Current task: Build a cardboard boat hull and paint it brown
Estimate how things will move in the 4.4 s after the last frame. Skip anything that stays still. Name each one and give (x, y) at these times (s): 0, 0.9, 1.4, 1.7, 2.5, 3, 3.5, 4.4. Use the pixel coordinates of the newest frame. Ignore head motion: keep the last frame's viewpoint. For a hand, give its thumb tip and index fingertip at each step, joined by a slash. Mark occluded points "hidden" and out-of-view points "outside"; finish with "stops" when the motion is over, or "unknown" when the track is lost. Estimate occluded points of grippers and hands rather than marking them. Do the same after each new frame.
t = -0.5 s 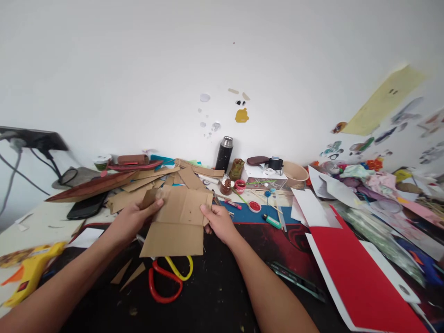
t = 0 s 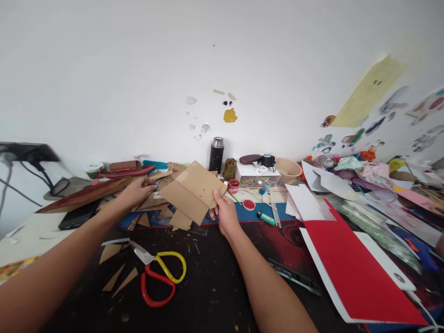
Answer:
creased brown cardboard sheet: (194, 191) (166, 220) (164, 219) (148, 199) (147, 198) (144, 197) (159, 199) (164, 211)
scissors with red and yellow handles: (155, 269) (155, 269) (155, 269) (155, 269) (148, 269) (147, 271) (136, 272) (138, 270)
left hand: (160, 179)/(156, 181) (166, 209)/(164, 208) (160, 207)/(158, 208) (141, 195)/(140, 197) (133, 196)/(136, 196) (128, 195)/(135, 195) (137, 208)/(146, 199) (149, 215)/(156, 210)
right hand: (215, 187)/(214, 204) (188, 205)/(199, 220) (186, 208)/(195, 223) (169, 222)/(171, 237) (164, 283)/(165, 272) (171, 284)/(165, 273) (166, 269)/(169, 263) (195, 193)/(183, 205)

